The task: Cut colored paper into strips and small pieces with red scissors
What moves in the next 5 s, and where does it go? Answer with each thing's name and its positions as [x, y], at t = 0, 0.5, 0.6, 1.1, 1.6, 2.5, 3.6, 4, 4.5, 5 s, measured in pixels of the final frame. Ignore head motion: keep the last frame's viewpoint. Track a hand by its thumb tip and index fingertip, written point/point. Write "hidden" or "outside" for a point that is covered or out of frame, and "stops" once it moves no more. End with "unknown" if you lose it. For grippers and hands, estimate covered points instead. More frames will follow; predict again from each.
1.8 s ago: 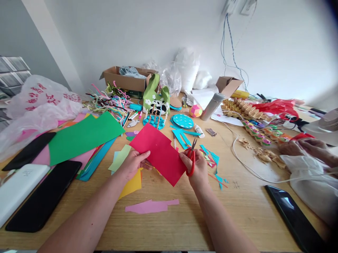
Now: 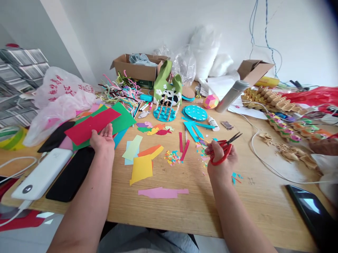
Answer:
red-handled scissors: [225, 147] [223, 146] [222, 146] [221, 146] [218, 146] [160, 135] [119, 98] [125, 94] [128, 74] [127, 70]
red paper sheet: [92, 126] [94, 129] [93, 130] [93, 129] [93, 128] [96, 127] [84, 130] [84, 131] [84, 133] [79, 133]
green paper sheet: [109, 124] [109, 124] [109, 124] [109, 124] [109, 124] [109, 124] [88, 111] [96, 108] [102, 96] [101, 93]
left hand: [92, 132]/[99, 124] [92, 130]/[100, 124] [94, 131]/[99, 124] [93, 134]/[98, 126] [95, 132]/[101, 126] [100, 128]/[108, 126] [102, 133]/[97, 124] [101, 135]/[92, 125] [104, 135]/[92, 127] [106, 126]/[125, 126]
right hand: [212, 141]/[215, 146] [211, 141]/[214, 145] [210, 141]/[214, 145] [209, 141]/[212, 146] [206, 140]/[209, 145] [149, 132]/[156, 131] [110, 101]/[115, 99] [117, 97]/[121, 94] [116, 75]/[123, 74] [111, 69]/[122, 73]

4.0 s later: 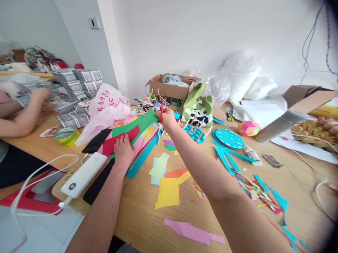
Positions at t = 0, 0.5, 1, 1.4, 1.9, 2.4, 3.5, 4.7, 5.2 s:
red-handled scissors: [162, 113] [171, 98] [177, 97] [219, 161] [246, 171] [254, 178] [291, 194] [259, 172] [250, 164]
green paper sheet: [138, 124] [148, 116] [153, 117] [166, 144] [174, 149] [175, 151] [193, 158] [186, 155] [191, 159]
left hand: [132, 146]/[126, 135] [135, 147]/[126, 137] [148, 144]/[161, 145] [152, 143]/[157, 138] [165, 151]/[166, 142] [151, 142]/[153, 136] [149, 142]/[147, 134] [173, 161]/[172, 152] [175, 164]/[174, 150]
right hand: [154, 114]/[158, 113] [161, 98]/[167, 97] [164, 96]/[170, 99] [204, 161]/[212, 160] [228, 165]/[235, 167] [234, 170]/[247, 172] [259, 181]/[278, 184] [268, 161]/[240, 167] [235, 153]/[252, 155]

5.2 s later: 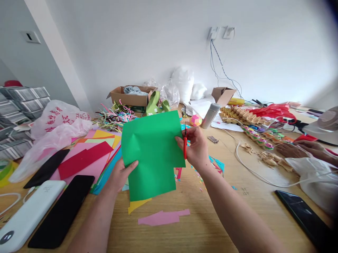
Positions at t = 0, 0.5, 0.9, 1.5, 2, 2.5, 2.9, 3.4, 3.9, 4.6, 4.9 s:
red-handled scissors: [185, 143] [194, 140] [181, 172] [178, 182] stops
green paper sheet: [153, 154] [146, 149] [122, 134] [128, 137] [130, 137] [130, 138] [130, 138] [134, 139] [137, 141] [140, 143] [140, 143]
left hand: [138, 162]/[138, 151] [134, 159]/[131, 147] [123, 152]/[118, 144] [128, 153]/[122, 144] [130, 154]/[125, 146] [131, 154]/[126, 145] [131, 154]/[125, 146] [134, 155]/[129, 146] [134, 155]/[129, 145] [136, 156]/[132, 147] [136, 155]/[132, 146]
right hand: [176, 138]/[185, 136] [181, 137]/[193, 134] [172, 171]/[179, 172] [167, 181]/[176, 184] [168, 180]/[176, 184] stops

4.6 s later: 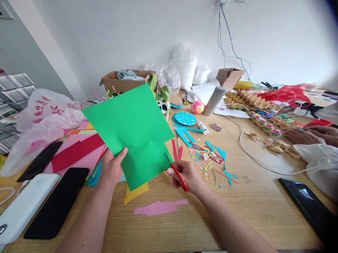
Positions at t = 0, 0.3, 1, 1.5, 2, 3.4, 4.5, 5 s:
green paper sheet: [133, 134] [133, 133] [133, 133] [133, 132] [132, 131] [123, 130] [137, 136] [138, 138]

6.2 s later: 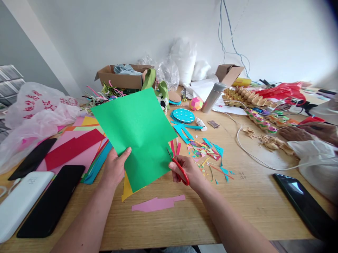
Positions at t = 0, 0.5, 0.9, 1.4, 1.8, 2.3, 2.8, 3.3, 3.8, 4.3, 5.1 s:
green paper sheet: [137, 136] [139, 135] [140, 136] [140, 136] [140, 135] [119, 125] [119, 125] [122, 126] [126, 128] [127, 129] [133, 130]
left hand: [132, 148]/[128, 136] [134, 149]/[130, 137] [134, 149]/[130, 137] [134, 149]/[130, 137] [134, 149]/[130, 137] [120, 142]/[113, 132] [121, 143]/[116, 133] [124, 143]/[117, 132] [126, 144]/[121, 134] [127, 144]/[122, 134] [130, 146]/[124, 134]
right hand: [165, 164]/[175, 168] [165, 163]/[175, 168] [164, 165]/[176, 168] [165, 163]/[175, 167] [164, 165]/[176, 168] [163, 169]/[172, 171] [162, 172]/[172, 173] [162, 172]/[173, 172] [162, 171]/[173, 172] [162, 171]/[173, 172] [163, 168]/[170, 171]

